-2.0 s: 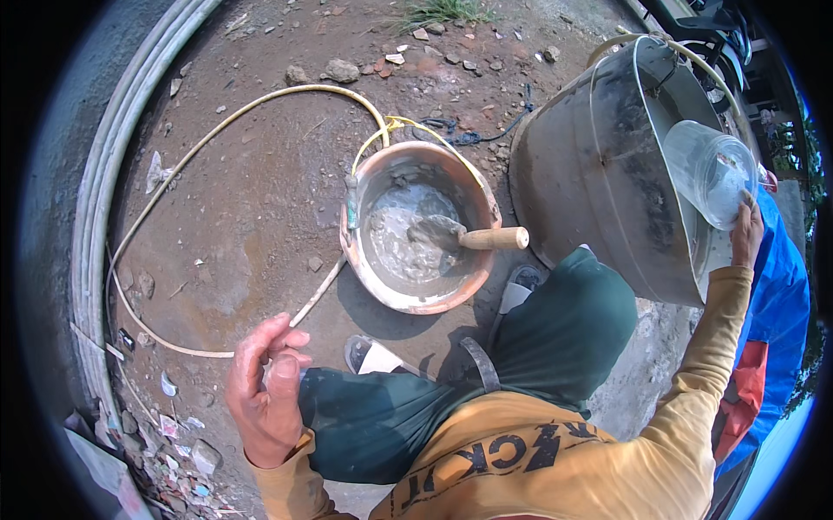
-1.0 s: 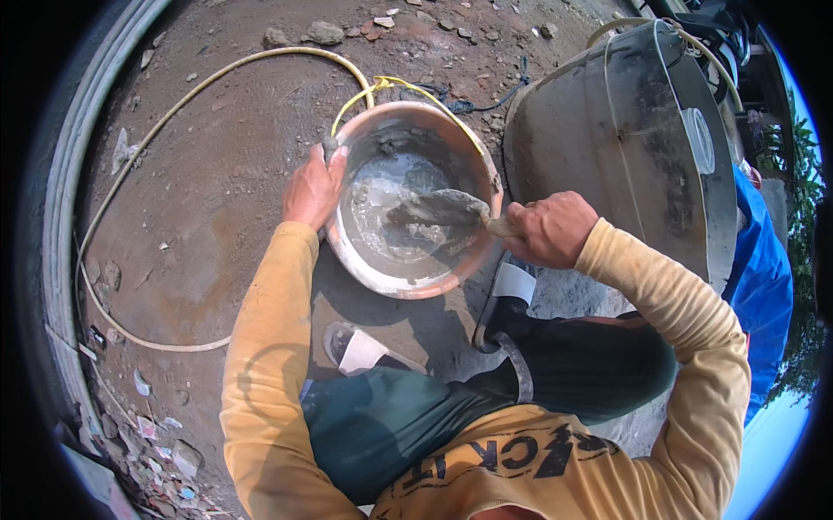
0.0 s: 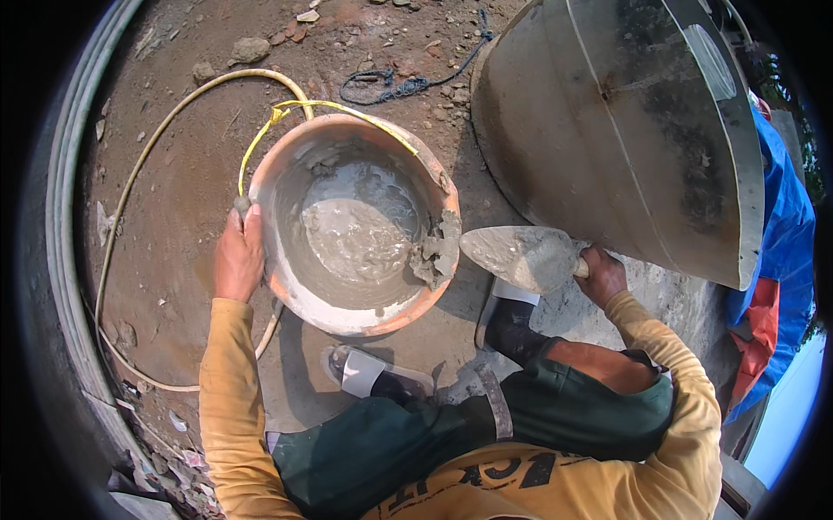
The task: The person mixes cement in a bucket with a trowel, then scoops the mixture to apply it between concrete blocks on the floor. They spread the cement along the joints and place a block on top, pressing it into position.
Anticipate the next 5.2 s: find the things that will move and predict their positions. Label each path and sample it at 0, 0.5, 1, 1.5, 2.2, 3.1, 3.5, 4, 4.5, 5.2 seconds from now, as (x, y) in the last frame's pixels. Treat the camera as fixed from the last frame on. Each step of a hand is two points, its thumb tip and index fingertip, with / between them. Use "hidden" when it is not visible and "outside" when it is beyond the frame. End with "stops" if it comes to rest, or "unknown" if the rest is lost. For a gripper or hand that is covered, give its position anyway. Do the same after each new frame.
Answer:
orange cement bucket with yellow handle: (354, 225) (372, 211) (388, 206) (384, 204) (403, 212) (383, 209) (381, 208) (389, 207) (380, 207) (380, 206)
wooden-handled trowel: (544, 260) (488, 192) (356, 207) (400, 277) (422, 267) (418, 267) (390, 203) (402, 139) (401, 177) (393, 187)
left hand: (254, 204)/(248, 210) (281, 185)/(272, 187) (294, 174)/(283, 173) (287, 176)/(282, 177) (309, 194)/(306, 198) (283, 183)/(287, 190) (283, 183)/(282, 190) (293, 181)/(293, 187) (282, 182)/(284, 185) (281, 186)/(285, 187)
right hand: (576, 275)/(583, 258) (603, 226)/(597, 179) (464, 200)/(465, 172) (473, 278)/(438, 256) (470, 288)/(447, 255) (477, 293)/(467, 272) (439, 232)/(425, 204) (437, 149)/(439, 129) (470, 196)/(468, 185) (449, 210)/(453, 200)

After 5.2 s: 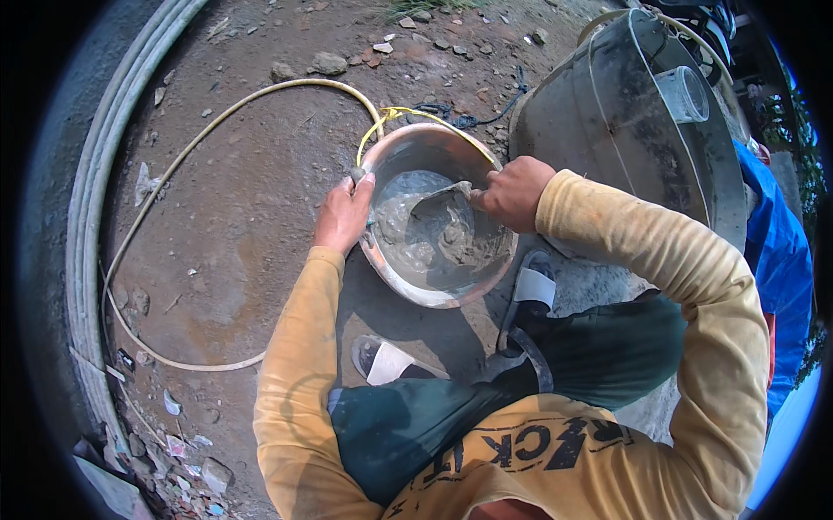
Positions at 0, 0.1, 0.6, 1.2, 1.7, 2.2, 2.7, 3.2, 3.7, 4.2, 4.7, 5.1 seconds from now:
orange cement bucket with yellow handle: (437, 214) (434, 215) (446, 217) (446, 216) (446, 215) (454, 219) (443, 227) (438, 216) (424, 215) stops
wooden-handled trowel: (458, 194) (452, 219) (463, 174) (460, 184) (462, 261) (471, 172) (467, 273) (474, 198) (469, 221) stops
clear plastic jar: (682, 95) (682, 95) (682, 95) (682, 95) (682, 95) (682, 95) (682, 95) (682, 95) (682, 95) (689, 123) (684, 86) (719, 32)
left hand: (366, 179)/(360, 185) (366, 177)/(359, 185) (386, 178)/(372, 188) (387, 175)/(374, 185) (387, 176)/(374, 186) (400, 178)/(382, 187) (386, 206)/(376, 211) (372, 180)/(362, 200) (341, 189)/(342, 199) (248, 232)/(241, 223) (358, 253)/(331, 247) (392, 297)/(363, 261)
right hand: (503, 212)/(504, 206) (492, 243)/(495, 238) (501, 202)/(501, 198) (511, 208)/(495, 184) (503, 281)/(482, 259) (500, 206)/(497, 199) (493, 291)/(485, 279) (513, 238)/(501, 212) (724, 107)/(712, 88) (706, 128)/(701, 151) (700, 99)/(698, 88) unknown

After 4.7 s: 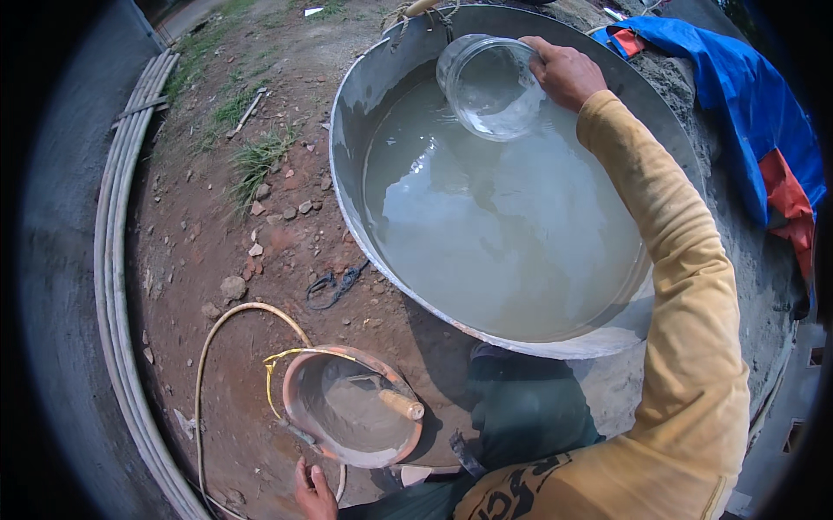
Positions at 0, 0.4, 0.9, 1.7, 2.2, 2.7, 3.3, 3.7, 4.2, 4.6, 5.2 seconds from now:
orange cement bucket with yellow handle: (353, 406) (353, 406) (353, 406) (353, 406) (353, 406) (353, 406) (353, 406) (353, 406) (353, 405) outside outside
wooden-handled trowel: (384, 393) (384, 393) (384, 393) (384, 393) (384, 393) (384, 393) (384, 393) (384, 393) (384, 393) outside outside
clear plastic jar: (491, 86) (348, 111) (220, 364) outside (584, 42) (232, 304) (617, 21) hidden hidden hidden hidden
left hand: (316, 469)/(307, 461) (340, 493)/(317, 478) outside outside outside/(366, 516) outside outside outside/(400, 508) outside unknown
right hand: (534, 60)/(526, 45) outside (237, 371)/(186, 384) (617, 6)/outside (660, 96)/(650, 64) (237, 335)/(174, 331) (684, 82)/(693, 50) (316, 328)/(295, 292) (361, 359)/(333, 341) outside outside

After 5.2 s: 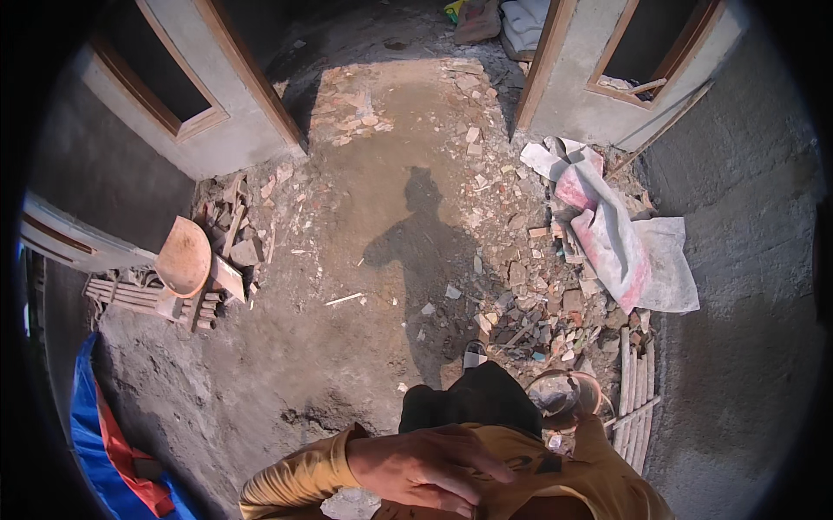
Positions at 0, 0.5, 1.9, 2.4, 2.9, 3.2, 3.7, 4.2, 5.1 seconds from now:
orange cement bucket with yellow handle: (564, 400) (547, 201) (453, 43) (418, 16) outside outside outside outside outside
wooden-handled trowel: (562, 403) (540, 217) hidden hidden (391, 2) outside outside outside outside
left hand: outside/(491, 498) outside outside (280, 50)/(281, 55) (294, 37)/(293, 42) (273, 14)/(273, 18) (295, 18)/(291, 22) (282, 3)/(281, 6) outside
right hand: (569, 411)/(573, 409) (585, 213)/(591, 222) (449, 53)/(455, 56) (418, 20)/(424, 22) (396, 1)/(401, 2) outside outside outside outside

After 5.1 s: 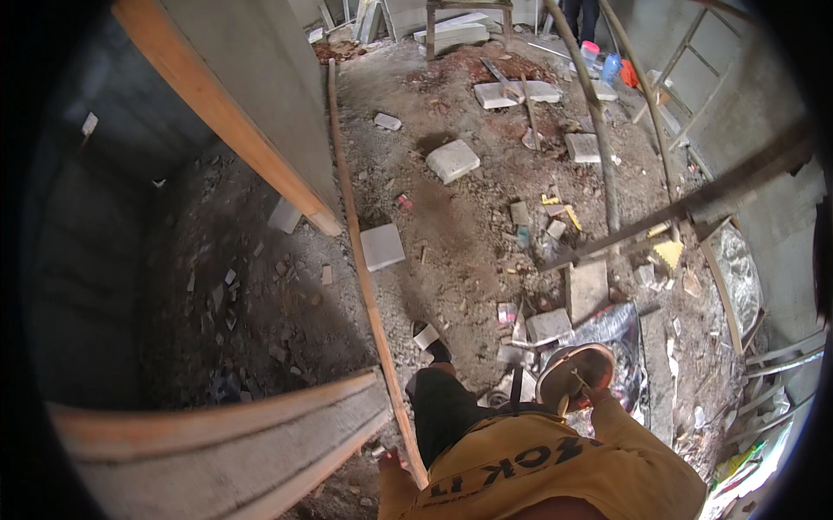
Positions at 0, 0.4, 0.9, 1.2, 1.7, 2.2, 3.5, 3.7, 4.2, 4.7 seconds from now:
orange cement bucket with yellow handle: (575, 377) (547, 299) (512, 202) (485, 150) (410, 68) (379, 91) (344, 31) (340, 18) outside outside
wooden-handled trowel: (568, 396) hidden hidden hidden (414, 70) (392, 92) (353, 28) (349, 17) outside outside
hand saw with orange handle: (501, 81) (501, 81) (501, 81) (501, 81) (501, 81) (501, 81) (480, 78) (455, 65) (413, 47) hidden
left hand: (397, 450)/(395, 454) (329, 323)/(322, 322) (336, 228)/(333, 232) (334, 153)/(333, 162) (408, 76)/(413, 70) (372, 84)/(370, 88) (340, 29)/(342, 32) (329, 19)/(333, 20) outside outside
right hand: (584, 404)/(587, 386) (556, 312)/(567, 295) (510, 212)/(517, 204) (478, 156)/(489, 157) (409, 73)/(415, 77) (493, 95)/(501, 99) (478, 83)/(490, 82) (452, 74)/(464, 74) (417, 42)/(425, 45) (397, 33)/(403, 35)

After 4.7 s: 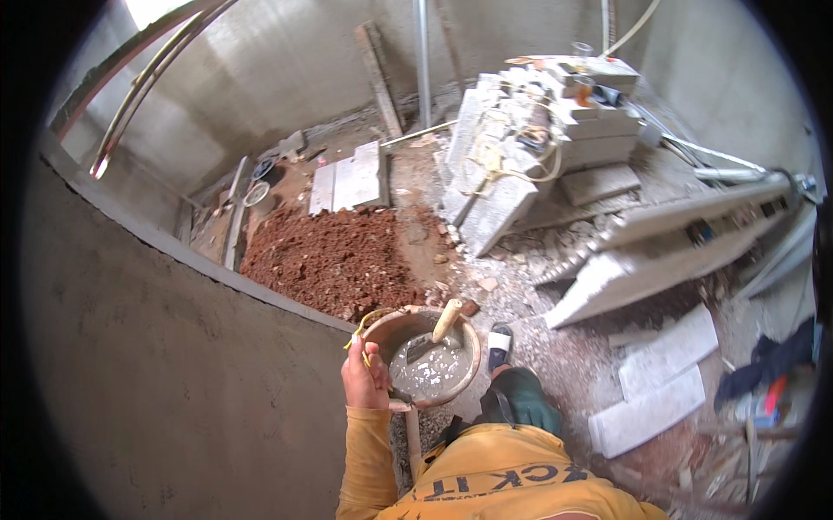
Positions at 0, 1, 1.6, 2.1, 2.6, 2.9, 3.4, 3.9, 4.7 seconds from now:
orange cement bucket with yellow handle: (419, 357) (307, 197) (294, 188) (292, 185) (247, 180) (235, 186) (229, 201) (206, 224) (169, 230)
wooden-handled trowel: (435, 337) (309, 187) (285, 187) (286, 188) (241, 185) (230, 190) (223, 208) (203, 229) (170, 230)
hand saw with orange handle: hidden hidden (474, 146) (415, 110) (360, 110) (338, 120) (282, 133) (275, 137) (242, 193)
left hand: (353, 338)/(373, 351) (275, 209)/(285, 211) (257, 205)/(267, 201) (256, 205)/(264, 200) (226, 192)/(235, 185) (210, 197)/(219, 192) (203, 209)/(211, 206) (188, 236)/(194, 229) (149, 237)/(154, 235)
right hand: (577, 446)/(585, 448) (498, 245)/(506, 250) (457, 129)/(464, 131) (407, 95)/(411, 96) (344, 97)/(346, 96) (326, 108)/(331, 104) (271, 119)/(276, 112) (255, 125)/(260, 117) (227, 180)/(235, 173)

